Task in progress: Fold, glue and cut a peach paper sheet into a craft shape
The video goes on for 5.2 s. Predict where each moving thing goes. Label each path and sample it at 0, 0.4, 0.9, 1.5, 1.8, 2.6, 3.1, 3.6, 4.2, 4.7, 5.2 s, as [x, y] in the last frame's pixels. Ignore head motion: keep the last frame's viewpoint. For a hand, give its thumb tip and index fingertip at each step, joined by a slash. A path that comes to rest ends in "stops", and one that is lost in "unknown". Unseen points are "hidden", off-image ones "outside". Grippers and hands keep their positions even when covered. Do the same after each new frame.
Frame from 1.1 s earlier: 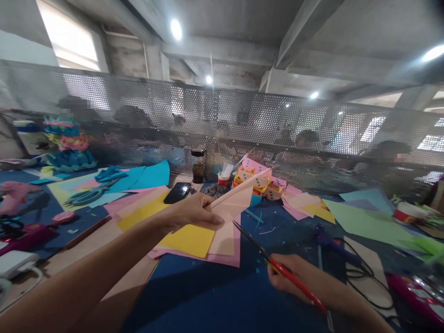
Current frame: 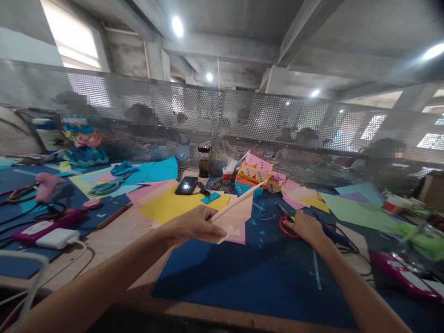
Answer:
folded peach paper: [234, 213] [239, 222] [242, 244] [251, 251] [251, 263] [234, 244] [232, 250] [228, 239] [229, 250] [229, 255] [229, 255]
blue pen: [257, 206] [257, 206] [257, 206] [257, 206] [257, 206] [257, 206] [257, 206] [257, 206] [257, 206] [257, 206] [249, 201]
left hand: [226, 236]/[224, 231] [230, 248]/[227, 243] [233, 274]/[231, 266] [239, 279]/[236, 265] [245, 289]/[241, 278] [234, 237]/[227, 241] [229, 243]/[225, 247] [223, 242]/[221, 246] [223, 280]/[217, 294] [213, 280]/[220, 272] [212, 283]/[220, 273]
right hand: [285, 220]/[297, 218] [264, 225]/[263, 223] [245, 253]/[245, 249] [271, 239]/[266, 234] [273, 238]/[266, 236] [255, 267]/[251, 262] [249, 276]/[251, 258] [251, 270]/[250, 253] [262, 265]/[257, 255] [263, 226]/[260, 226] [250, 207]/[252, 204]

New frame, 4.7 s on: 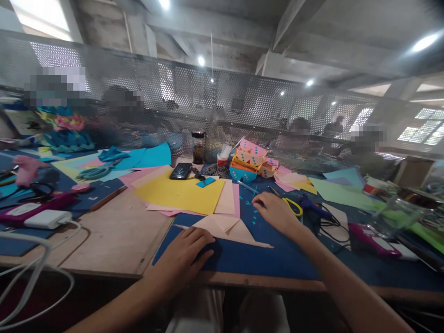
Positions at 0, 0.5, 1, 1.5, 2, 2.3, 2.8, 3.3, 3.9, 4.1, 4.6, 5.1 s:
folded peach paper: [224, 229] [224, 229] [224, 229] [224, 229] [224, 229] [224, 229] [224, 229] [224, 229] [237, 224] stops
blue pen: [248, 187] [243, 185] [244, 181] [225, 188] [225, 196] [226, 202] [246, 199] [261, 197] [267, 205] [267, 212] [269, 224] [267, 225]
clear pen cap: hidden hidden hidden [217, 183] [214, 193] [217, 199] [200, 187] [229, 186] [232, 191] stops
left hand: [210, 251]/[217, 244] [209, 253]/[216, 245] [207, 247]/[214, 242] [211, 202]/[212, 194] [218, 195]/[216, 195] [217, 199]/[218, 198] [203, 188]/[204, 195] [231, 187]/[232, 186] [230, 221]/[237, 227] [226, 230]/[237, 230] [229, 243]/[242, 231] [231, 242]/[240, 231]
right hand: [257, 204]/[254, 205] [244, 190]/[246, 188] [245, 185]/[246, 184] [229, 191]/[228, 189] [226, 198]/[223, 202] [225, 201]/[224, 209] [243, 196]/[242, 201] [264, 193]/[254, 191] [257, 198]/[254, 203] [258, 206]/[248, 211] [252, 219]/[252, 225] [251, 219]/[256, 228]

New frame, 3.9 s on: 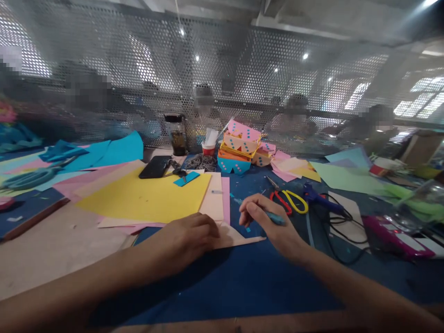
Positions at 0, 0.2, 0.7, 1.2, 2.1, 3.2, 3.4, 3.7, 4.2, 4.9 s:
blue pen: [264, 214] [264, 225] [266, 234] [264, 236] [262, 237] [263, 236] [260, 238] [259, 238] [259, 239] [267, 232]
left hand: [213, 238]/[223, 243] [209, 249]/[225, 246] [214, 266]/[232, 246] stops
right hand: [249, 203]/[245, 209] [251, 216]/[237, 223] [245, 229]/[245, 236] [244, 230]/[251, 241] [243, 231]/[251, 243] [242, 231]/[250, 242] [240, 232]/[249, 244] [241, 233]/[249, 243] [241, 234]/[248, 244] [247, 224]/[250, 233]

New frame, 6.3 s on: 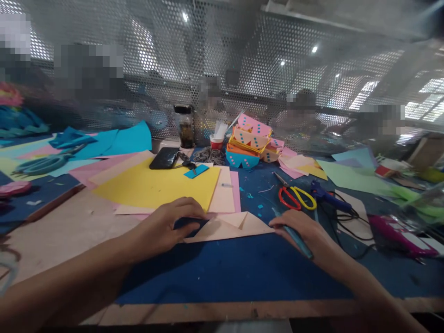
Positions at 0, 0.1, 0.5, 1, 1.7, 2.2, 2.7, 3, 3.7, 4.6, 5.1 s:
folded peach paper: [229, 228] [228, 227] [213, 228] [216, 224] [216, 223] [216, 224] [216, 224] [216, 224] [215, 225] [231, 228] [231, 228]
blue pen: [293, 234] [291, 232] [242, 244] [216, 237] [217, 239] [217, 239] [217, 240] [217, 240] [219, 238] [282, 197] [278, 196]
left hand: [200, 223]/[210, 220] [199, 228]/[208, 227] [200, 228]/[203, 229] [196, 232]/[199, 227] [196, 239]/[200, 228] [193, 239]/[200, 228] [191, 239]/[199, 228] [192, 239]/[199, 228] [193, 239]/[199, 228] [228, 188]/[230, 183] [232, 184]/[230, 185]
right hand: [281, 231]/[273, 227] [281, 231]/[273, 224] [231, 235]/[218, 236] [210, 232]/[211, 247] [211, 234]/[214, 246] [212, 234]/[215, 247] [212, 234]/[216, 247] [212, 235]/[216, 247] [213, 232]/[215, 245] [267, 185]/[259, 188] [267, 188]/[254, 190]

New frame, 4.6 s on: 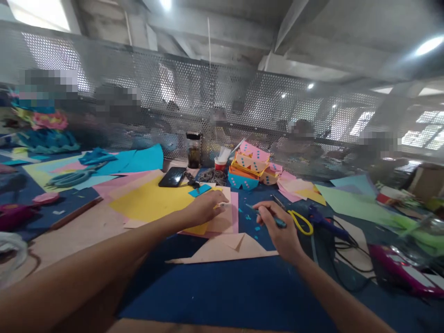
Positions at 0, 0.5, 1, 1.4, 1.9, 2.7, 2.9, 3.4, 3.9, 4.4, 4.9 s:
blue pen: [269, 217] [261, 218] [261, 220] [258, 220] [258, 220] [255, 208] [254, 207] [257, 203] [261, 201] stops
clear pen cap: [225, 203] [230, 204] [236, 209] [240, 213] [240, 215] [239, 203] [239, 203] [244, 201] [250, 196] stops
left hand: [228, 208]/[230, 203] [232, 205]/[230, 205] [237, 212]/[236, 208] [238, 214]/[237, 210] [244, 213]/[243, 217] [241, 204]/[241, 205] [236, 202]/[235, 199] [229, 232]/[233, 231] [230, 238]/[229, 236] [229, 239]/[230, 235] [236, 241]/[230, 238]
right hand: [261, 207]/[255, 210] [261, 210]/[251, 211] [262, 211]/[250, 214] [261, 210]/[249, 215] [262, 210]/[252, 217] [265, 209]/[258, 208] [261, 208]/[258, 205] [263, 205]/[260, 201] [258, 213]/[255, 213] [243, 238]/[243, 236] [245, 237]/[246, 236]

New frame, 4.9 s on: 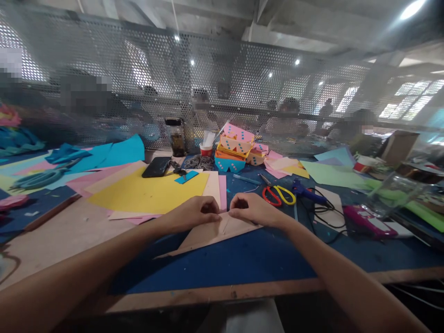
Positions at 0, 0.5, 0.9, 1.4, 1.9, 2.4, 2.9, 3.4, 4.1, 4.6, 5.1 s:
folded peach paper: [218, 229] [224, 230] [236, 234] [237, 244] [237, 256] [239, 263] [231, 244] [231, 244] [228, 237] stops
left hand: [222, 217]/[217, 216] [224, 213]/[227, 211] [232, 214]/[239, 209] [225, 269]/[241, 252] [229, 271]/[237, 264] [233, 281]/[237, 266] [222, 261]/[227, 248] [225, 275]/[233, 246] [224, 284]/[231, 263] [212, 271]/[228, 264] [205, 273]/[228, 263]
right hand: [231, 213]/[233, 212] [234, 218]/[233, 214] [243, 222]/[243, 219] [264, 286]/[259, 264] [270, 310]/[260, 301] [262, 319]/[258, 319] [245, 285]/[235, 280] [243, 282]/[234, 273] [240, 282]/[228, 265] [240, 280]/[227, 266] [240, 278]/[228, 266]

